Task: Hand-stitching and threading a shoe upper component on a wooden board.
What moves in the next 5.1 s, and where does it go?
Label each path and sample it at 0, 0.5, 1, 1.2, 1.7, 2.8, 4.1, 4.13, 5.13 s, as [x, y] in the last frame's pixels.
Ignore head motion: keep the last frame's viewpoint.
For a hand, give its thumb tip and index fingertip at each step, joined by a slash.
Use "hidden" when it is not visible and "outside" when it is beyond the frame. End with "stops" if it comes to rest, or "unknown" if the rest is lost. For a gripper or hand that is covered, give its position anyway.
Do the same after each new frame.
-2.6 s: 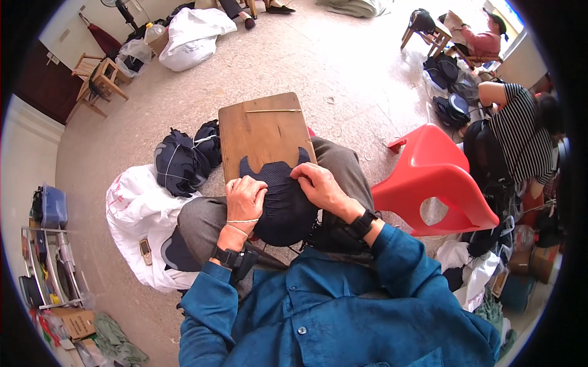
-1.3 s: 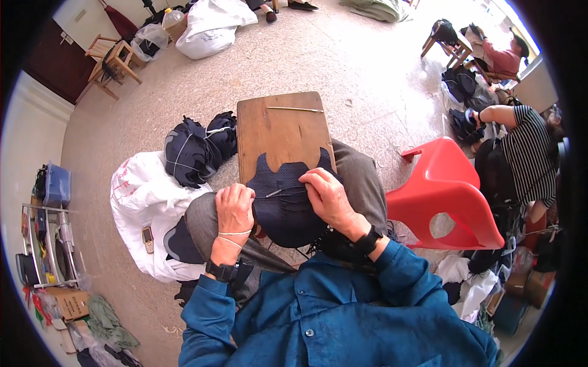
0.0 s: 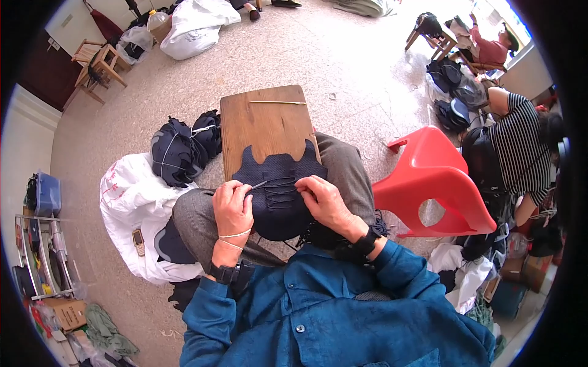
navy knit shoe upper: [278, 195] [279, 193] [281, 169] [283, 170] [281, 195] [277, 185] [283, 184] [284, 185] [282, 194]
dark shoelace with clear tips: [277, 193] [278, 191] [293, 187] [291, 187] [280, 186] [275, 187] [283, 192] [284, 192] [285, 202]
left hand: [250, 197]/[249, 187] [265, 192]/[263, 190] [291, 189]/[287, 186] [290, 190]/[286, 189] [268, 194]/[266, 192] [265, 205]/[262, 198] [290, 212]/[285, 210] [289, 213]/[285, 211] [287, 225]/[284, 222]
right hand: [303, 191]/[299, 185] [300, 187]/[295, 182] [302, 187]/[297, 181] [299, 188]/[295, 182] [300, 188]/[295, 180] [278, 210]/[273, 205] [301, 197]/[297, 193] [301, 197]/[297, 193] [296, 204]/[291, 199]

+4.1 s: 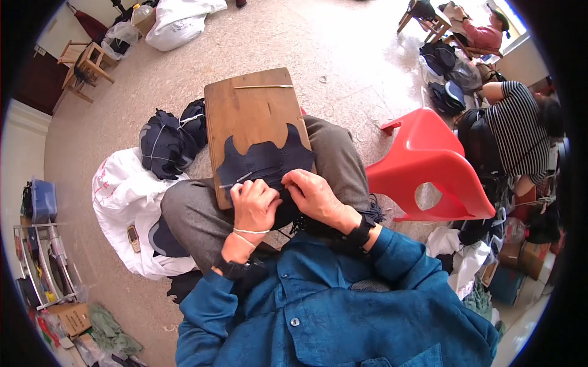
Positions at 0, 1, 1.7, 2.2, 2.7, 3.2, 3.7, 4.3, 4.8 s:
navy knit shoe upper: [273, 172] [272, 181] [264, 182] stops
dark shoelace with clear tips: [274, 179] [275, 189] [262, 181] [261, 180] [262, 179] [263, 177] [264, 175] [261, 177] [259, 174]
left hand: [280, 200]/[275, 199] [279, 214]/[275, 210] [249, 196]/[247, 194] [250, 198]/[248, 193] [255, 199]/[252, 196] [256, 198]/[249, 195] [255, 187]/[251, 182] [248, 186]/[245, 182] [250, 190]/[243, 185]
right hand: [291, 184]/[287, 180] [286, 191]/[281, 186] [295, 182]/[290, 176] [289, 181]/[285, 177] [280, 185]/[277, 180] [286, 182]/[286, 176] [284, 177]/[282, 172] [286, 179]/[282, 172] [273, 169]/[273, 167]

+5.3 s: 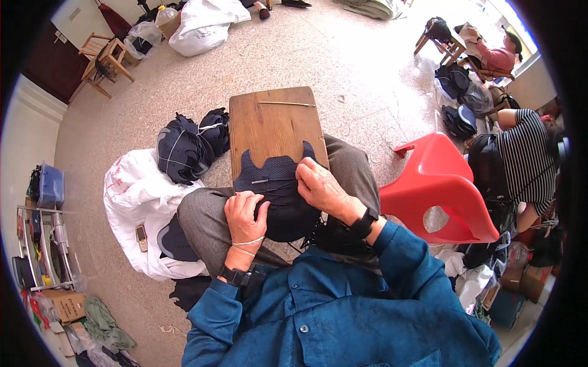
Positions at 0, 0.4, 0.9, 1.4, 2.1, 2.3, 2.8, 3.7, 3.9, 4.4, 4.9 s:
dark shoelace with clear tips: [281, 186] [286, 186] [281, 186] [269, 187] [263, 182] [283, 194] [277, 181] [272, 181] stops
left hand: [268, 203]/[262, 198] [271, 183]/[270, 177] [263, 181]/[263, 179] [237, 179]/[236, 170] [257, 183]/[256, 177] [241, 197]/[236, 190] [266, 186]/[265, 180] [269, 186]/[267, 180] [268, 185]/[266, 180] [265, 182]/[265, 181] [250, 187]/[255, 179]
right hand: [301, 180]/[303, 179] [306, 175]/[301, 171] [306, 176]/[299, 171] [295, 173]/[290, 167] [267, 184]/[268, 177] [291, 174]/[293, 173] [286, 180]/[291, 180] [283, 180]/[277, 177] [283, 178]/[278, 175] [280, 181]/[277, 176] [286, 177]/[278, 171]

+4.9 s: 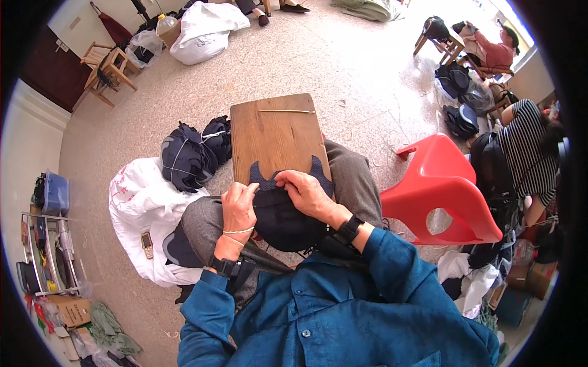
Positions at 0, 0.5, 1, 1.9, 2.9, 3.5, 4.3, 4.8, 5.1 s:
dark shoelace with clear tips: [270, 189] [277, 189] [287, 195] [283, 204] [282, 193] stops
left hand: [252, 194]/[257, 186] [265, 191]/[263, 189] [267, 187]/[265, 187] [265, 222]/[258, 216] [268, 175]/[267, 177] [270, 171]/[261, 177] [271, 189]/[270, 187] [270, 186]/[270, 184] [275, 187]/[275, 184]
right hand: [288, 184]/[279, 178] [288, 191]/[283, 181] [308, 184]/[303, 174] [292, 221]/[290, 217] [300, 195]/[299, 193] [300, 195]/[300, 193] [300, 195]/[299, 192] [293, 198]/[293, 193] [293, 197]/[295, 194]

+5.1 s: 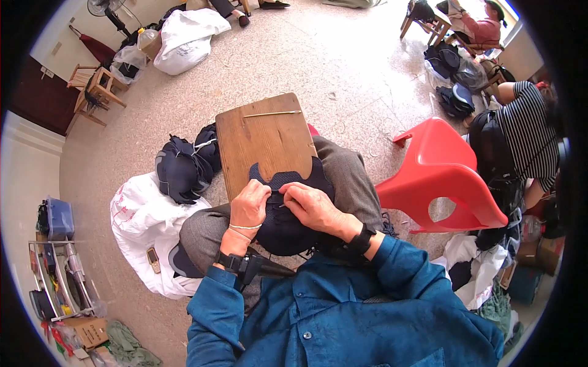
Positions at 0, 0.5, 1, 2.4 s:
left hand: [268, 193]/[268, 191] [263, 195]/[260, 194] [259, 192]/[255, 192] [268, 189]/[271, 185]

